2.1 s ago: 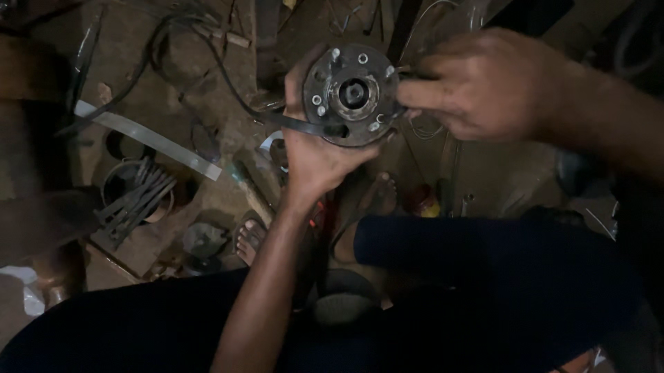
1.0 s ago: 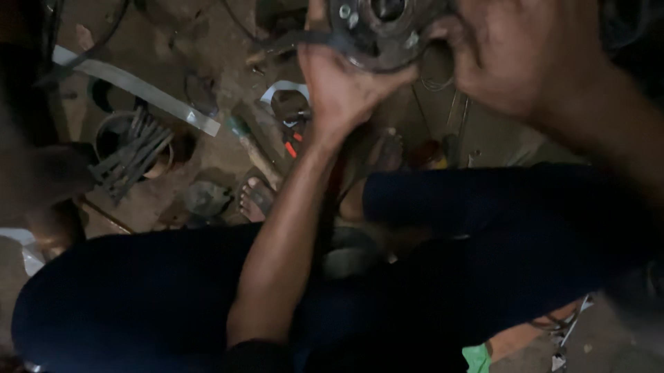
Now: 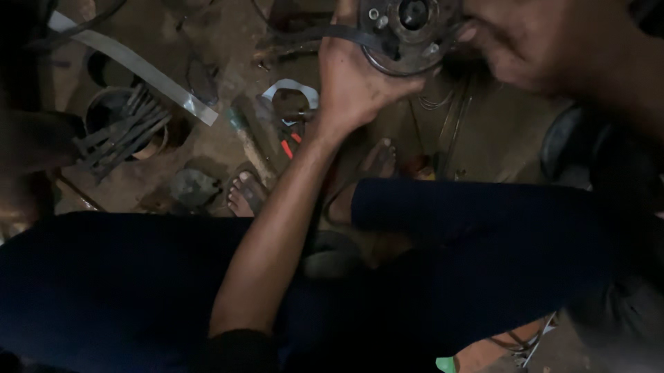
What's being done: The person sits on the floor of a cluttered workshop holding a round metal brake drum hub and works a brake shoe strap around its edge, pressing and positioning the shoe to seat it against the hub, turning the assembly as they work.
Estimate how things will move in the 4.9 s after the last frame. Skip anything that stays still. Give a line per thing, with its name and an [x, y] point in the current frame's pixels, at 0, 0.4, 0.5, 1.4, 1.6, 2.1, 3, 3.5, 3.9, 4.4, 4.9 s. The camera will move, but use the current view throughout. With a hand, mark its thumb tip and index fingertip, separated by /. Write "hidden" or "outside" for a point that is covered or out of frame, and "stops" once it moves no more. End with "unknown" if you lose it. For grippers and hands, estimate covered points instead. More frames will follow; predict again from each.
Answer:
round metal hub with studs and black strap: [411, 21] [405, 31] [406, 32] [407, 21] [405, 19] [404, 20] [401, 18] [404, 19] [402, 22] stops
small metal spanner: [454, 33] [449, 45] [451, 46] [452, 40] [450, 39] [449, 39] [434, 73] [457, 44] [449, 45] [438, 66] [461, 39]
left hand: [434, 73]/outside [420, 81]/[380, 16] [424, 77]/[376, 8] [428, 74]/outside [430, 75]/outside [427, 75]/outside [428, 68]/outside [427, 75]/outside [429, 74]/outside [419, 78]/outside [426, 78]/outside
right hand: [478, 43]/[469, 16] [461, 47]/[448, 16] [458, 46]/[458, 17] [468, 50]/[477, 34] [467, 44]/[465, 19] [461, 52]/[455, 19] [430, 62]/[404, 68] [461, 48]/[462, 67] [464, 56]/[470, 73] [464, 93]/[456, 83] [480, 57]/[468, 31]

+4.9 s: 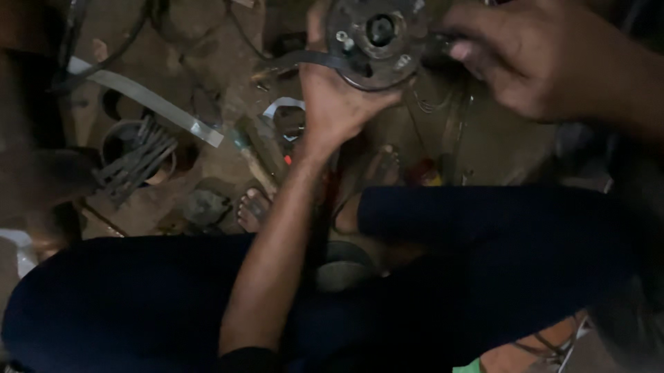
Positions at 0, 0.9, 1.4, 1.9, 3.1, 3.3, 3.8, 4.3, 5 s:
small metal spanner: [441, 44] [420, 53] [421, 52] [422, 59] [409, 89] [448, 53] [433, 45] [429, 49] [423, 50]
left hand: [412, 85]/outside [409, 89]/outside [411, 83]/outside [411, 80]/outside [404, 65]/outside [414, 80]/outside stops
right hand: [461, 59]/[448, 35] [448, 46]/[416, 37] [452, 52]/[418, 30] [422, 60]/[421, 74] [395, 80]/[389, 131] [467, 47]/[447, 73] [460, 44]/[452, 43] [449, 55]/[440, 37] [445, 60]/[431, 38]

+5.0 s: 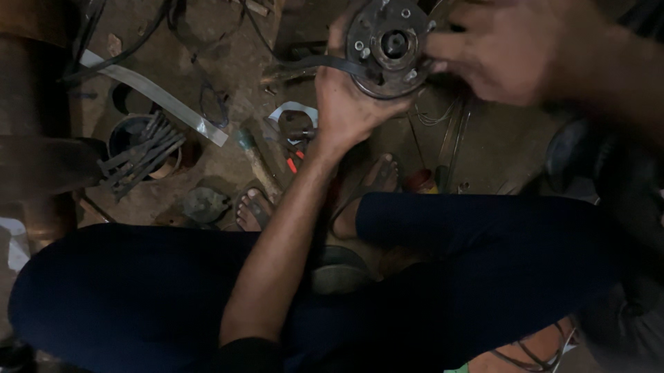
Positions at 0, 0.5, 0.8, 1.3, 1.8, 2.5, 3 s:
small metal spanner: [427, 65] [432, 66] [435, 68] [428, 77] [441, 61] [428, 64] [434, 64]
left hand: [417, 92]/[363, 10] [416, 97]/[358, 9] [421, 93]/[360, 7] [417, 88]/[360, 9] [425, 88]/outside [417, 99]/[397, 46] [415, 95]/[356, 24]
right hand: [448, 76]/[435, 55] [440, 75]/[450, 48] [444, 67]/[458, 50] [432, 70]/[452, 83] [454, 67]/[453, 48] [452, 65]/[422, 51] [444, 55]/[451, 42]

